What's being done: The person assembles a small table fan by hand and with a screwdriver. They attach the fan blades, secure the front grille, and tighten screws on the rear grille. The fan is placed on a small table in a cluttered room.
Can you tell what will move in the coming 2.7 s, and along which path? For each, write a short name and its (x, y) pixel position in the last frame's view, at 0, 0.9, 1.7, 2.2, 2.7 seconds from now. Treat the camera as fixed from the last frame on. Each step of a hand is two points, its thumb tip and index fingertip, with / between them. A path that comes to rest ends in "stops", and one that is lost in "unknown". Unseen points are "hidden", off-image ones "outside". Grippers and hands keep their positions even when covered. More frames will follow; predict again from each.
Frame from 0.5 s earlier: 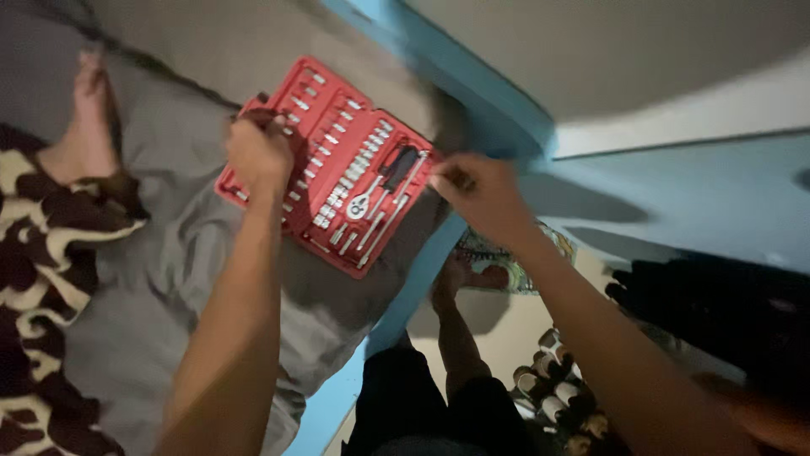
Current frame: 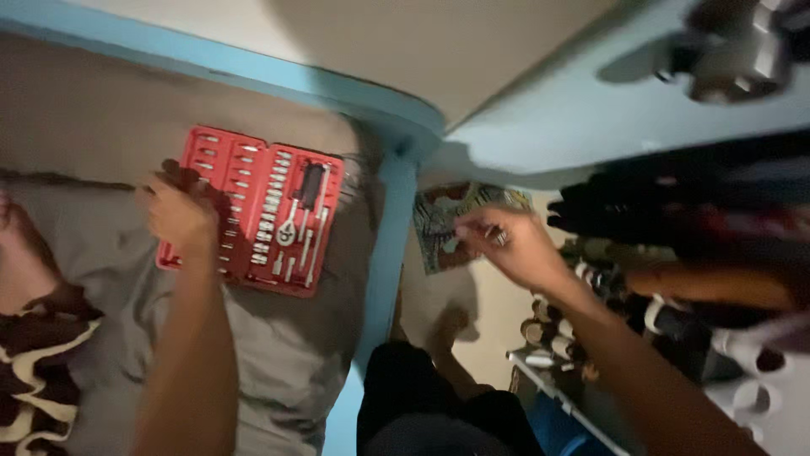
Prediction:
small metal screwdriver bit: (495, 234) outside hidden hidden hidden
left hand: (198, 187)/(161, 179) (412, 252)/(407, 243) outside outside outside
right hand: (463, 234)/(460, 224) outside outside outside outside

